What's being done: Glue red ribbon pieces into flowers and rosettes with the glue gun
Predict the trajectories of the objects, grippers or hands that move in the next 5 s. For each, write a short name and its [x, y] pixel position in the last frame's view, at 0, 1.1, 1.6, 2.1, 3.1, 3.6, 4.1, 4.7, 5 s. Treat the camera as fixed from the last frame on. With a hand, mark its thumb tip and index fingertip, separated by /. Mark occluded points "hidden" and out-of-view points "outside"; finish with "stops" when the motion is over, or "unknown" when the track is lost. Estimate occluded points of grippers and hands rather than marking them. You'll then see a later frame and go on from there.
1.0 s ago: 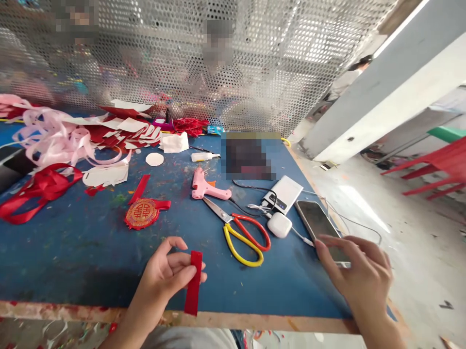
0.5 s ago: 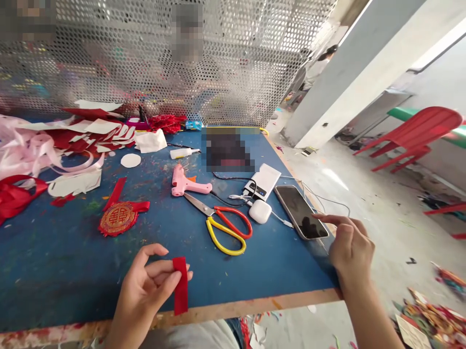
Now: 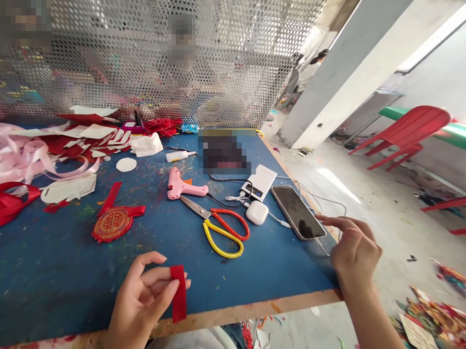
short red velvet ribbon piece: [178, 293] [203, 294] [205, 274] [206, 274] [196, 297] [169, 270] [170, 266] stops
round red and gold ornament: [113, 224] [113, 224] [113, 224] [113, 224] [113, 224] [113, 224] [114, 228] [120, 252] [126, 260]
pink hot glue gun: [180, 185] [180, 185] [180, 185] [180, 185] [180, 185] [180, 185] [177, 181] [169, 215] [164, 231]
left hand: [182, 273]/[161, 259] [205, 276]/[185, 251] [204, 276]/[184, 251] [199, 275]/[184, 254] [187, 298]/[163, 276] [118, 267]/[116, 243] [104, 257]/[112, 239] [110, 273]/[116, 245] [135, 293]/[120, 243]
right hand: [346, 227]/[317, 224] [235, 296]/[229, 306] [205, 284]/[203, 290] [203, 272]/[213, 270] [193, 290]/[195, 299] [164, 261]/[164, 240] [196, 180]/[189, 170] [167, 215]/[168, 213] [163, 226]/[169, 228]

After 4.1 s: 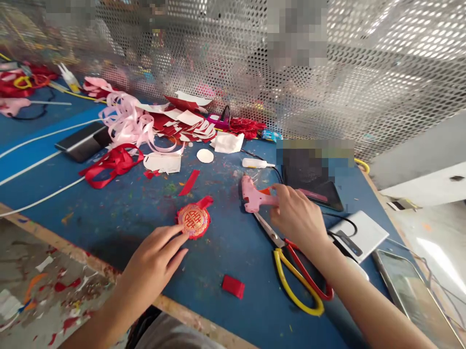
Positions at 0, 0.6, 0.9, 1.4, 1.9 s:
round red and gold ornament: [193, 220] [196, 247] [198, 256] stops
pink hot glue gun: [254, 196] [265, 245] [255, 259] [252, 263] [254, 265]
left hand: [183, 245]/[191, 231] [184, 262]/[196, 240] [200, 294]/[198, 239] [202, 288]/[201, 241] [198, 277]/[198, 242]
right hand: [278, 205]/[271, 190] [258, 240]/[255, 236] [252, 250]/[249, 250] [250, 257]/[250, 259] [251, 260]/[259, 268]

